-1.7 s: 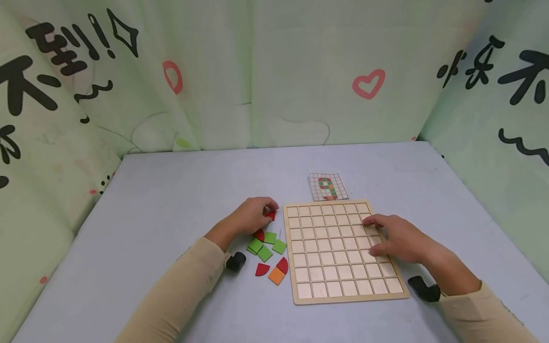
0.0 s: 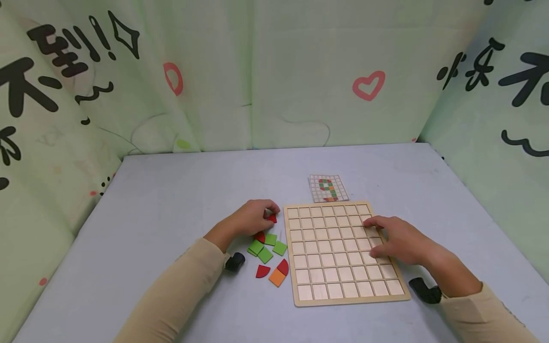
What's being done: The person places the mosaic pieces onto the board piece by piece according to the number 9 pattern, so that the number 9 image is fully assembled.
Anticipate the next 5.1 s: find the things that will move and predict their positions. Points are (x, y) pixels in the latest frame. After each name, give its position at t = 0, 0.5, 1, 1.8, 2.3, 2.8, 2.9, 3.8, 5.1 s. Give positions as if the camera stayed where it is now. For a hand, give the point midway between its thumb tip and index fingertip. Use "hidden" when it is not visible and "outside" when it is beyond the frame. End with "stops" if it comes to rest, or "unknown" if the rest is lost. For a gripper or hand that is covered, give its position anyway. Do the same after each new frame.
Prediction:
red quarter-circle mosaic tile: (273, 218) (273, 218) (273, 217) (297, 217) (313, 220) (318, 221) stops
left hand: (284, 218) (284, 217) (285, 216) (308, 216) (321, 219) stops

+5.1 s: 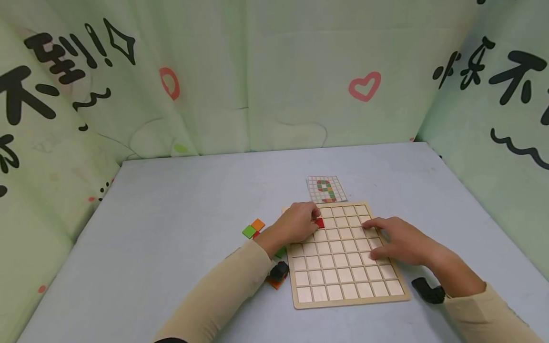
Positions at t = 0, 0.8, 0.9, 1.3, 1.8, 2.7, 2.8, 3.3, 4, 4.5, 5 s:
left hand: (324, 220) (320, 225) (319, 225) (319, 225) (305, 221) (264, 226) (263, 228) (261, 231) (259, 228) stops

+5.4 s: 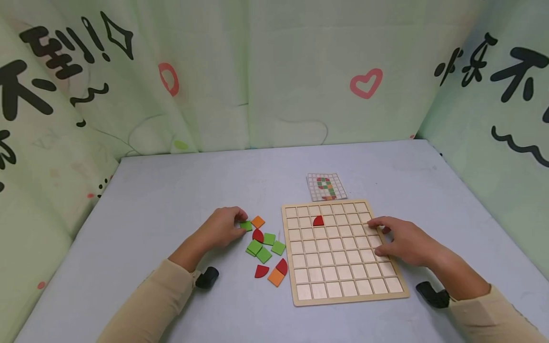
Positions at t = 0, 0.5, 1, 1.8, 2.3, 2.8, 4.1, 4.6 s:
green square mosaic tile: (246, 226) (248, 222) (265, 218) (295, 218) (315, 219) (324, 217) (331, 219) (330, 220)
left hand: (255, 225) (257, 222) (273, 218) (302, 217) (320, 216) (330, 213) (338, 215) (337, 217)

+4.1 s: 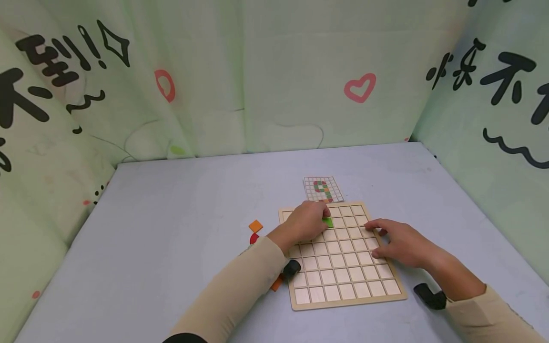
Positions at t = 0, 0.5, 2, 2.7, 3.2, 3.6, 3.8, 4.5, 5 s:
left hand: (334, 218) (334, 220) (294, 210) (272, 224) (265, 233) stops

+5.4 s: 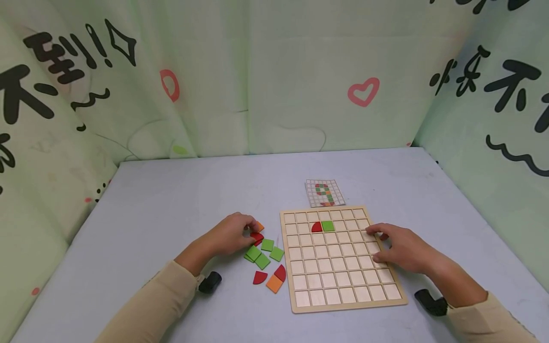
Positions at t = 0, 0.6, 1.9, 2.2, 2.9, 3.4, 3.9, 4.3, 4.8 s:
red quarter-circle mosaic tile: (257, 238) (258, 236) (294, 230) (305, 230) (323, 228) (335, 226) (337, 225) (340, 226) (342, 226)
left hand: (265, 237) (266, 235) (302, 231) (313, 230) (330, 227) (341, 224) (343, 223) stops

